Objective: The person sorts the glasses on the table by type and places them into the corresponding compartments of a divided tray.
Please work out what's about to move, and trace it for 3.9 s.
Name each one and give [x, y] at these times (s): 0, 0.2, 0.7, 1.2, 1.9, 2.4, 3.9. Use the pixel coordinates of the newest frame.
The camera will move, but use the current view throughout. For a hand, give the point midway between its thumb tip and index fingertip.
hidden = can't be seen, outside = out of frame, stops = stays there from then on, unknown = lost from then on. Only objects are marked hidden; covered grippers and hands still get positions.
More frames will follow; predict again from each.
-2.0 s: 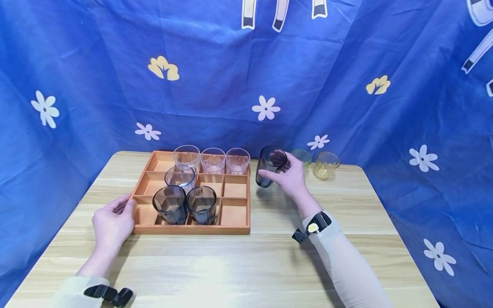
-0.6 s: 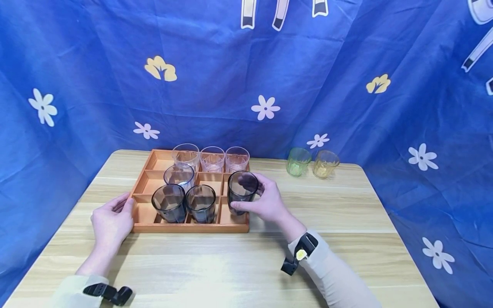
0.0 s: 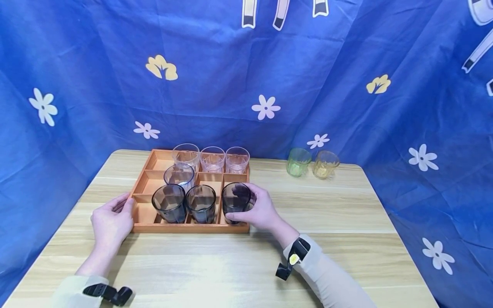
right hand: [217, 202] [217, 204] [216, 204] [216, 204] [225, 196] [235, 190] [292, 162]

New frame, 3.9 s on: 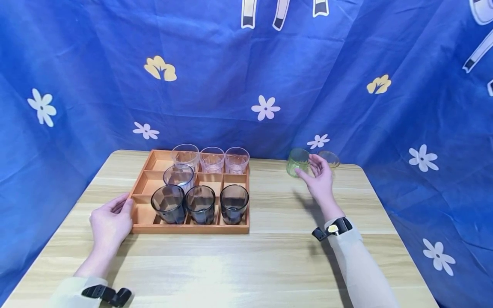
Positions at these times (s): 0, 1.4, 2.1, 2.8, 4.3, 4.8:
green glass: [297, 163] [297, 163] [296, 162] [281, 157] [224, 161] [214, 167]
right hand: [292, 162] [287, 158] [285, 155] [268, 152] [208, 156] [200, 163]

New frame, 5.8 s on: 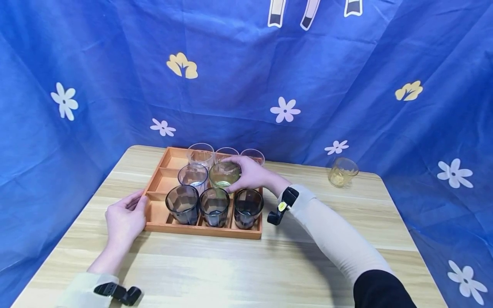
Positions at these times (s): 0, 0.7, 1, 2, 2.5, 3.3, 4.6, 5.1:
right hand: [209, 177] [211, 178] [212, 179] [234, 175] [258, 173] [317, 165] [332, 167] [329, 166]

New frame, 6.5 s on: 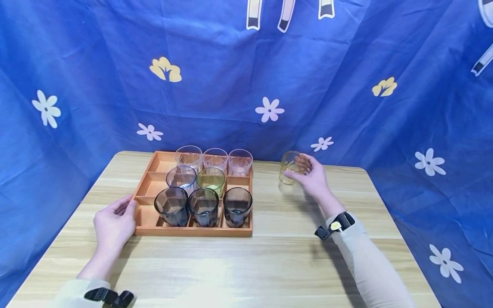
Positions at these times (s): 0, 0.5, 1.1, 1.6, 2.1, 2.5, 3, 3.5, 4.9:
yellow glass: [291, 168] [281, 169] [265, 170] [252, 173] [245, 174] [245, 174] [243, 177] [240, 179] [238, 181]
right hand: [280, 163] [269, 164] [251, 165] [238, 168] [231, 172] [231, 172] [230, 176] [228, 180] [232, 182]

